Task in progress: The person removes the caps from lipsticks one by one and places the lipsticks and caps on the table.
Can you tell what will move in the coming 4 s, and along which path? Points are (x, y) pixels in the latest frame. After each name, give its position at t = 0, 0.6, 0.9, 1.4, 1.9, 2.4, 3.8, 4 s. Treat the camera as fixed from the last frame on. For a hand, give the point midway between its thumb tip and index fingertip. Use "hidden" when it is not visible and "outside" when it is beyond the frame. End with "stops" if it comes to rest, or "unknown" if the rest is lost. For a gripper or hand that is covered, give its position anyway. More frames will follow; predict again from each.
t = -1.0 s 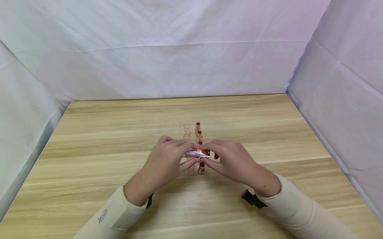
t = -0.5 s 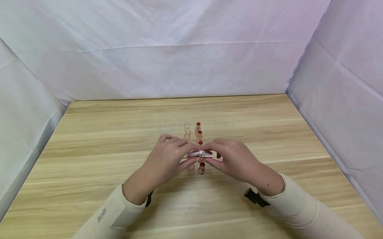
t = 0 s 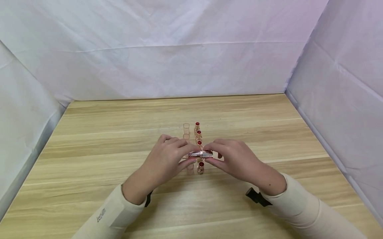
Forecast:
rose-gold lipstick with red tip: (203, 154) (205, 152) (210, 147) (210, 132) (206, 119) (203, 119) (197, 120) (197, 119)
clear pink lipstick cap: (194, 154) (192, 152) (192, 150) (191, 150) (191, 150) (190, 150) (189, 147) (186, 144)
left hand: (198, 156) (194, 154) (194, 152) (193, 152) (193, 153) (193, 152) (191, 148) (188, 145)
right hand: (204, 157) (208, 156) (212, 151) (213, 137) (207, 125) (204, 125) (198, 125) (198, 125)

